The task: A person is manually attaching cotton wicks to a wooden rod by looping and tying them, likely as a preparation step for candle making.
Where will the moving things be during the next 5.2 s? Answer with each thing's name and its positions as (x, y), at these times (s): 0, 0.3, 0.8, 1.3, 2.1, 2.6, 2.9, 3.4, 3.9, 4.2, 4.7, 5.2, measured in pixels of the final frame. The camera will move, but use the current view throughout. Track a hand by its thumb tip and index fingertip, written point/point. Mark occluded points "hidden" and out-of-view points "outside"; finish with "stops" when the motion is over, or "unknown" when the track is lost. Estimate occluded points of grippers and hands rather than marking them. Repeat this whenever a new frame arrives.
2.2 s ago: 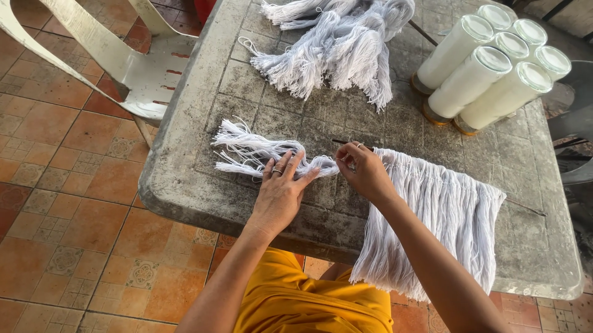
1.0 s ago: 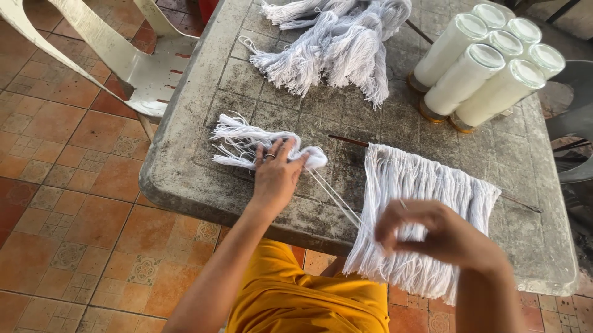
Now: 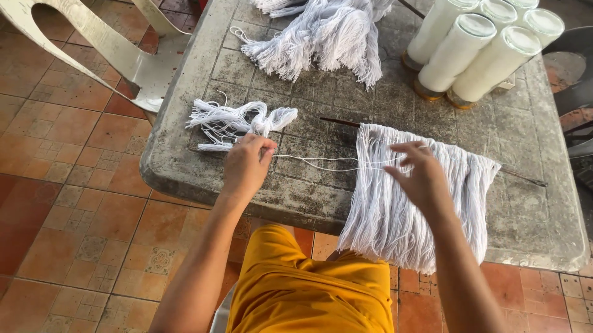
white cotton wick: (334, 165) (340, 164) (342, 163) (341, 162) (344, 160) (354, 162) (341, 155) (333, 180) (370, 163) (369, 163) (362, 168) (351, 167)
left hand: (273, 154)/(274, 148) (301, 168)/(300, 162) (292, 165)/(287, 163) (279, 163)/(273, 157) (330, 151)/(338, 140) (335, 159)/(335, 158) (330, 173)/(332, 177) (350, 161)/(358, 152) (366, 167)/(362, 167) (362, 162)/(363, 163) (359, 165)/(359, 167) (338, 154)/(342, 162)
right hand: (386, 171)/(389, 152) (317, 175)/(317, 164) (309, 170)/(313, 155) (286, 162)/(288, 151) (338, 141)/(341, 140) (376, 157)/(382, 137) (347, 151)/(347, 144) (353, 167)/(356, 163) (363, 161)/(366, 160) (367, 167)/(369, 167) (368, 158)/(365, 160) (364, 169)/(360, 172)

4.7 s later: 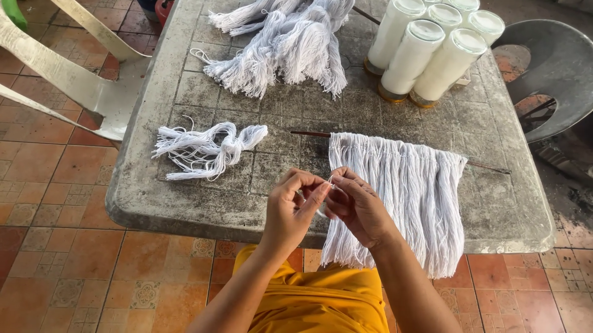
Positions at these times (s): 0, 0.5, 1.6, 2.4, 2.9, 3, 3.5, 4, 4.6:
white cotton wick: (328, 189) (317, 188) (327, 198) (304, 194) (298, 194) (305, 199) (305, 235) hidden hidden
white cotton wick: hidden hidden hidden hidden hidden (263, 158) (294, 171) (330, 187) (329, 186)
left hand: (324, 187)/(324, 188) (302, 178)/(307, 184) (314, 209)/(316, 204) (245, 174)/(245, 163) (247, 172)/(248, 166) (246, 172)/(249, 166) (264, 156)/(269, 142) (300, 190)/(312, 179) (287, 190)/(289, 170)
right hand: (333, 177)/(330, 180) (330, 189)/(327, 191) (342, 162)/(308, 154) (278, 150)/(277, 146) (259, 153)/(264, 151) (273, 155)/(276, 154) (343, 200)/(344, 203) (384, 178)/(383, 175) (388, 172)/(383, 182)

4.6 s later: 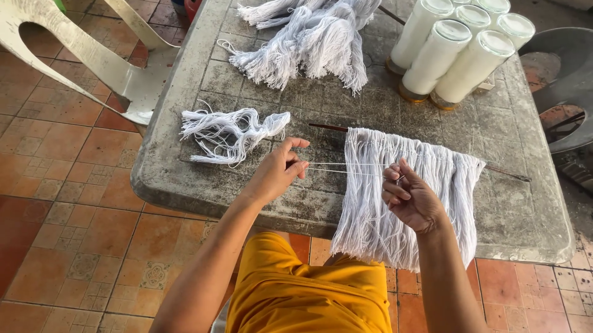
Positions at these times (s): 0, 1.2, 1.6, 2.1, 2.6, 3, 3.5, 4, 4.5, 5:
white cotton wick: (344, 167) (332, 163) (325, 169) (323, 169) (321, 174) (322, 175) (326, 166) (332, 178) (338, 171) (342, 167)
left hand: (304, 167)/(307, 149) (291, 169)/(291, 159) (268, 163)/(268, 161) (276, 171)/(276, 171) (294, 168)/(291, 167) (286, 169)/(285, 172) (301, 182)/(301, 194) (314, 175)/(313, 181) (323, 178)/(318, 173) (320, 167)/(322, 151)
right hand: (403, 159)/(397, 168) (409, 161)/(411, 157) (394, 154)/(375, 156) (289, 171)/(288, 174) (302, 166)/(300, 171) (310, 160)/(308, 168) (309, 160)/(306, 167) (317, 180)/(318, 177) (321, 174)/(323, 175) (323, 174)/(326, 170)

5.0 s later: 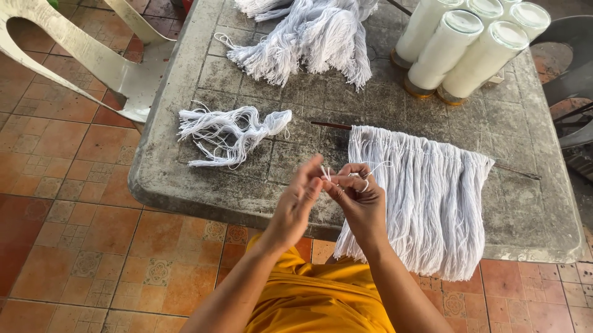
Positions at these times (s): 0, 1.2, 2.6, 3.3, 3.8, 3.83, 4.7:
white cotton wick: (341, 179) (325, 172) (337, 185) (338, 182) (335, 178) (335, 178) (339, 184)
left hand: (317, 182)/(319, 161) (309, 191)/(314, 190) (331, 172)/(329, 174) (325, 175)/(330, 181) (324, 172)/(327, 177) (323, 172)/(327, 177) (332, 185)/(330, 185)
right hand: (321, 186)/(324, 181) (325, 171)/(325, 170) (337, 178)/(341, 179) (351, 172)/(346, 186) (344, 180)/(342, 184) (344, 179)/(342, 184) (346, 185)/(342, 197)

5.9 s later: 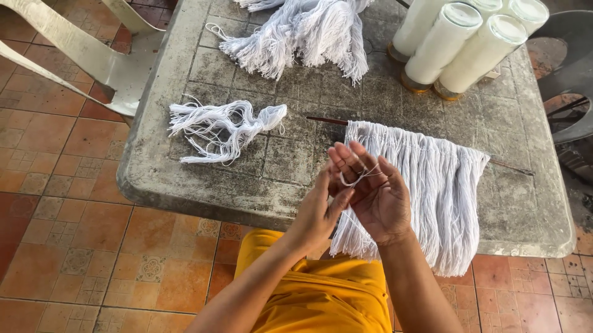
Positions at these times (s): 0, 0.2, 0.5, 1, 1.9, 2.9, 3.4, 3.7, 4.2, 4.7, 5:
white cotton wick: (352, 180) (330, 170) (305, 173) (320, 131) hidden hidden hidden hidden hidden hidden hidden
white cotton wick: hidden hidden hidden hidden (287, 189) (324, 180) (320, 175) (320, 174) (338, 180) (336, 185) (331, 163)
left hand: (336, 184)/(332, 159) (306, 175)/(313, 165) (347, 191)/(351, 172) (259, 147)/(260, 135) (257, 137)/(261, 128) (274, 166)/(274, 165) (274, 161)/(269, 162) (275, 170)/(268, 171) (309, 168)/(318, 162) (309, 169)/(311, 169) (319, 176)/(317, 179)
right hand: (385, 160)/(355, 144) (388, 159)/(365, 138) (349, 168)/(327, 150) (329, 127)/(330, 141) (352, 242)/(349, 246) (340, 182)/(342, 177) (299, 196)/(303, 185) (293, 192)/(297, 179) (327, 161)/(336, 164) (346, 168)/(358, 175) (327, 163)/(327, 157)

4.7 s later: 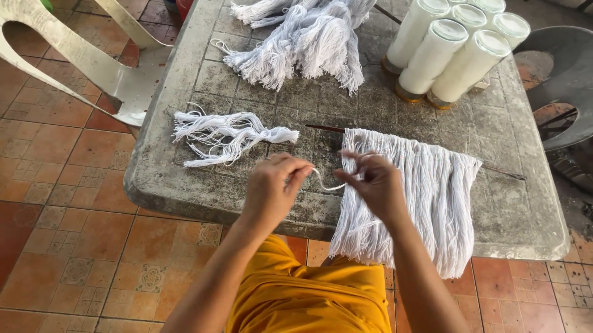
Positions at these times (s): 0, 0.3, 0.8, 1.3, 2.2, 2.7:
white cotton wick: (332, 186) (326, 164) (334, 182) (338, 182) (349, 181) (351, 176)
left hand: (305, 170)/(308, 171) (315, 177)/(313, 180) (333, 174)/(335, 170) (340, 199)/(344, 198) (351, 192)/(343, 187) (343, 181)/(345, 180)
right hand: (341, 170)/(352, 176) (322, 164)/(322, 158) (346, 180)/(346, 179) (336, 173)/(335, 167) (344, 171)/(348, 172) (353, 180)/(354, 182)

